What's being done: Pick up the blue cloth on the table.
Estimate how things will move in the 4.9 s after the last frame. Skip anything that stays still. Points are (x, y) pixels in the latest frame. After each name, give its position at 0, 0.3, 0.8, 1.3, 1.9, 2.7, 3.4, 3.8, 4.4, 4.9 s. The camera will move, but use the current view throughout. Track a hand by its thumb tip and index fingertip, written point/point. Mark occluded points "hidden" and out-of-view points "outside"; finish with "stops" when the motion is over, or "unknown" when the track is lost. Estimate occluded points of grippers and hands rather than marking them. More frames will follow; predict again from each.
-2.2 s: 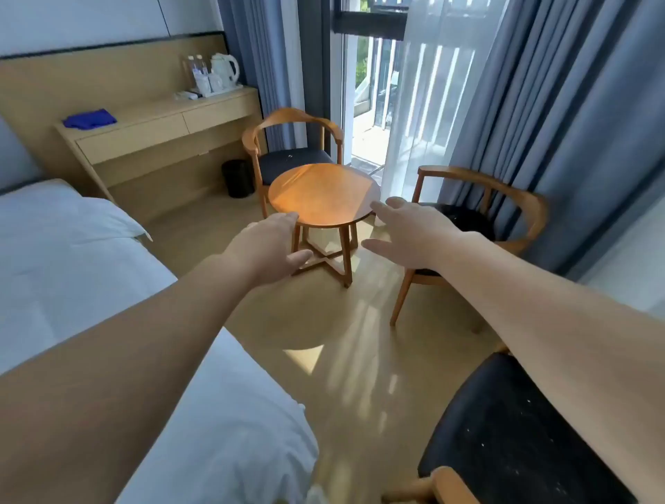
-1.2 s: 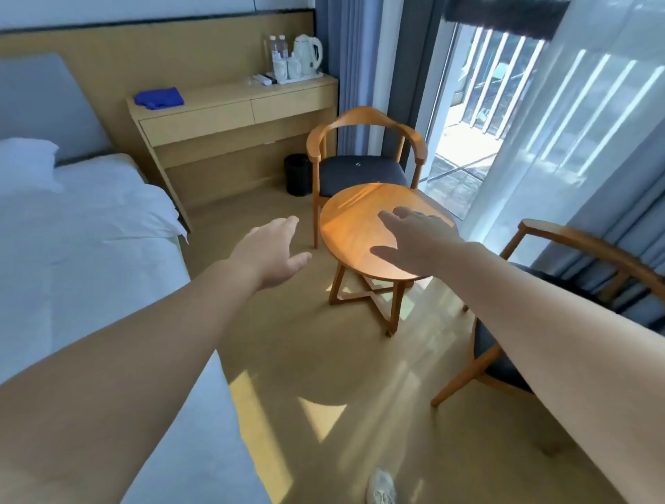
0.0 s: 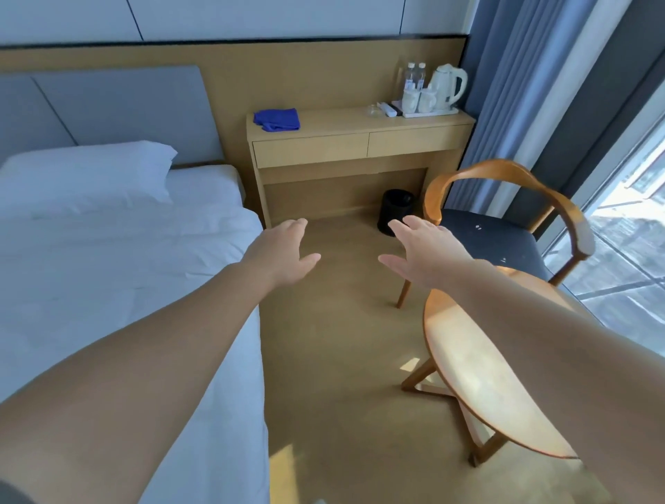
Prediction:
blue cloth: (277, 119) (277, 119) (277, 119) (277, 119) (277, 119) (277, 119) (277, 119) (279, 123) (280, 115) (299, 88)
left hand: (318, 251)/(304, 214) (299, 217)/(285, 186) (315, 166)/(301, 145) (291, 145)/(280, 129) (266, 122)/(259, 111) (275, 100)/(268, 91) (267, 108)/(265, 102) (276, 119)/(272, 110) (271, 111)/(272, 111) (286, 84)/(292, 82)
right hand: (378, 254)/(390, 220) (357, 215)/(366, 187) (357, 161)/(361, 143) (331, 142)/(334, 128) (296, 120)/(300, 110) (298, 102)/(299, 96) (282, 117)/(285, 111) (286, 128)/(284, 114) (287, 113)/(288, 111) (308, 89)/(306, 85)

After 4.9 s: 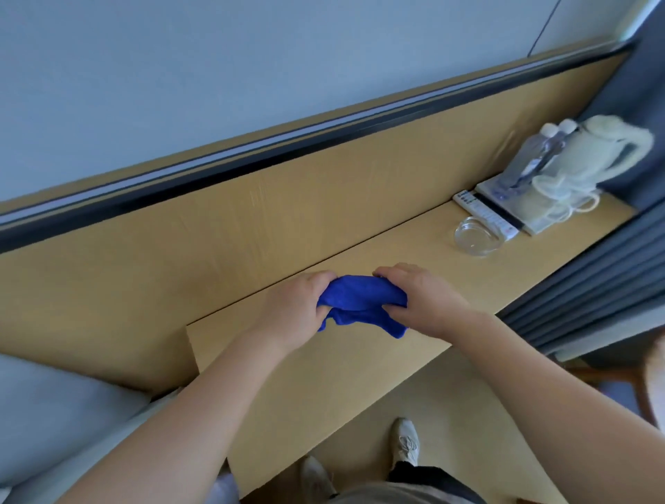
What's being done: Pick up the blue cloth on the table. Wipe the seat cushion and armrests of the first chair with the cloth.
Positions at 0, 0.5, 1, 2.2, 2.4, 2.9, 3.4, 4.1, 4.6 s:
blue cloth: (361, 298) (568, 369) outside outside outside outside (649, 403) (638, 412) (640, 435)
left hand: (321, 303)/(340, 292) (531, 356)/(563, 350) outside outside outside outside outside/(664, 371) stops
right hand: (393, 304)/(375, 278) (604, 394)/(593, 354) outside outside outside outside outside/(654, 404) (618, 420)/(617, 397) (633, 450)/(623, 416)

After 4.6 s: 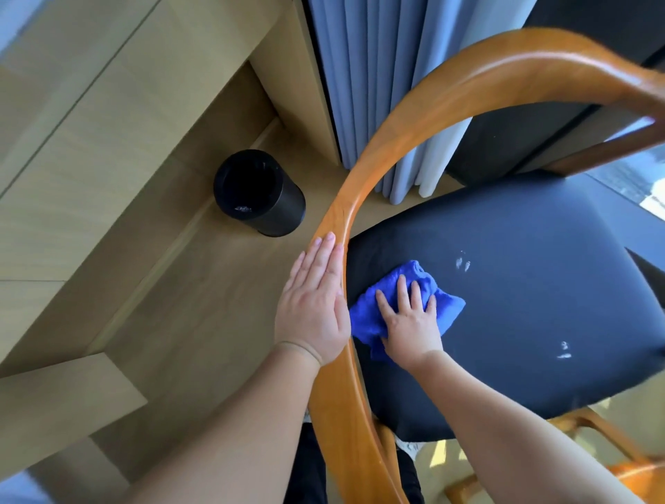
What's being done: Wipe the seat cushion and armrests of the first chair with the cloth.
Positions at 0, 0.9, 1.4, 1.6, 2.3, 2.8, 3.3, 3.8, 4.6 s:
blue cloth: (403, 308) (398, 251) (388, 338) (391, 336) (477, 247) (425, 390) (409, 305) (415, 355) (456, 331)
left hand: (337, 283)/(340, 241) (338, 287)/(342, 244) (347, 295)/(350, 252) (350, 297)/(357, 260) (357, 308)/(365, 289) (355, 307)/(363, 291) (353, 304)/(360, 291) (354, 304)/(361, 289) (361, 300)/(369, 273)
right hand: (381, 336)/(381, 290) (369, 278)/(363, 250) (358, 391)/(356, 336) (371, 388)/(362, 350) (441, 266)/(454, 236) (405, 439)/(398, 404) (397, 335)/(381, 306) (406, 408)/(391, 378) (447, 374)/(436, 339)

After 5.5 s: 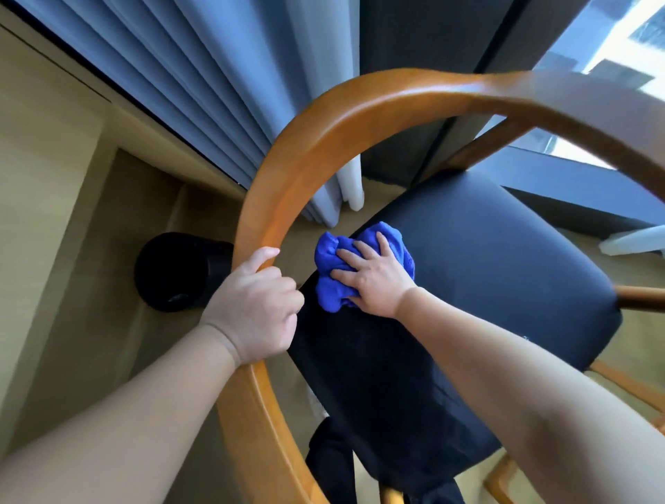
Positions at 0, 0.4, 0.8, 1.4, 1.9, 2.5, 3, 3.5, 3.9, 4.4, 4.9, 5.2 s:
blue cloth: (363, 264) (444, 206) (459, 198) (428, 289) (447, 278) (510, 218) (480, 302) (458, 396) (576, 282) (567, 272) (508, 391) (525, 381)
left hand: (284, 301)/(281, 314) (283, 299)/(281, 313) (286, 303)/(282, 314) (298, 304)/(296, 308) (360, 332)/(368, 326) (357, 342)/(368, 334) (375, 340)/(387, 332) (390, 352)/(403, 343) (412, 340)/(426, 333) (419, 337)/(434, 328) (436, 338)/(448, 329) (445, 342)/(458, 335)
right hand: (349, 301)/(335, 275) (429, 230)/(427, 203) (439, 209)/(442, 190) (407, 321)/(410, 296) (433, 313)/(430, 282) (494, 221)/(500, 209) (462, 328)/(465, 307) (450, 424)/(437, 400) (558, 297)/(556, 272) (540, 289)/(544, 266) (483, 431)/(487, 397) (499, 412)/(511, 381)

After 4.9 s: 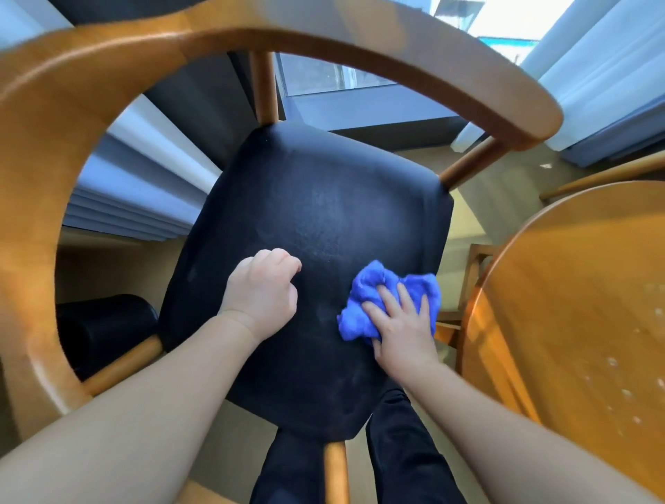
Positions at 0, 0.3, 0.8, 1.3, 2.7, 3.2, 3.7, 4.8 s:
blue cloth: (387, 302) (388, 286) (428, 198) (413, 259) (348, 355) outside outside outside
left hand: (280, 285)/(292, 272) (287, 285)/(299, 273) (301, 284)/(314, 271) (292, 303)/(308, 290) outside/(189, 482) outside outside outside
right hand: (379, 348)/(371, 317) (378, 324)/(378, 292) (418, 209)/(415, 194) (394, 279)/(399, 258) (351, 388)/(330, 373) outside outside outside

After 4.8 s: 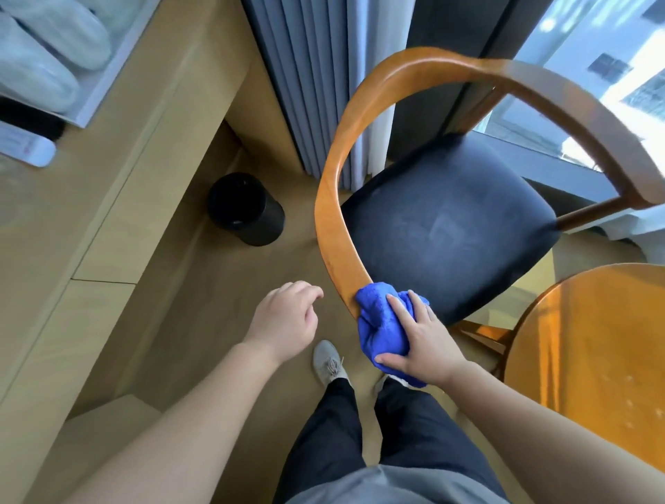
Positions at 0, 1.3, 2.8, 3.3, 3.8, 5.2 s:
blue cloth: (389, 329) (381, 307) (320, 212) (321, 195) (326, 196) (396, 66)
left hand: (307, 308)/(319, 296) (267, 275)/(279, 265) (253, 242)/(262, 230) (265, 236)/(273, 224) (279, 231)/(286, 219) (331, 150)/(334, 141)
right hand: (377, 357)/(391, 293) (378, 323)/(377, 276) (307, 206)/(336, 171) (325, 207)/(322, 163) (322, 220)/(307, 203) (382, 54)/(384, 45)

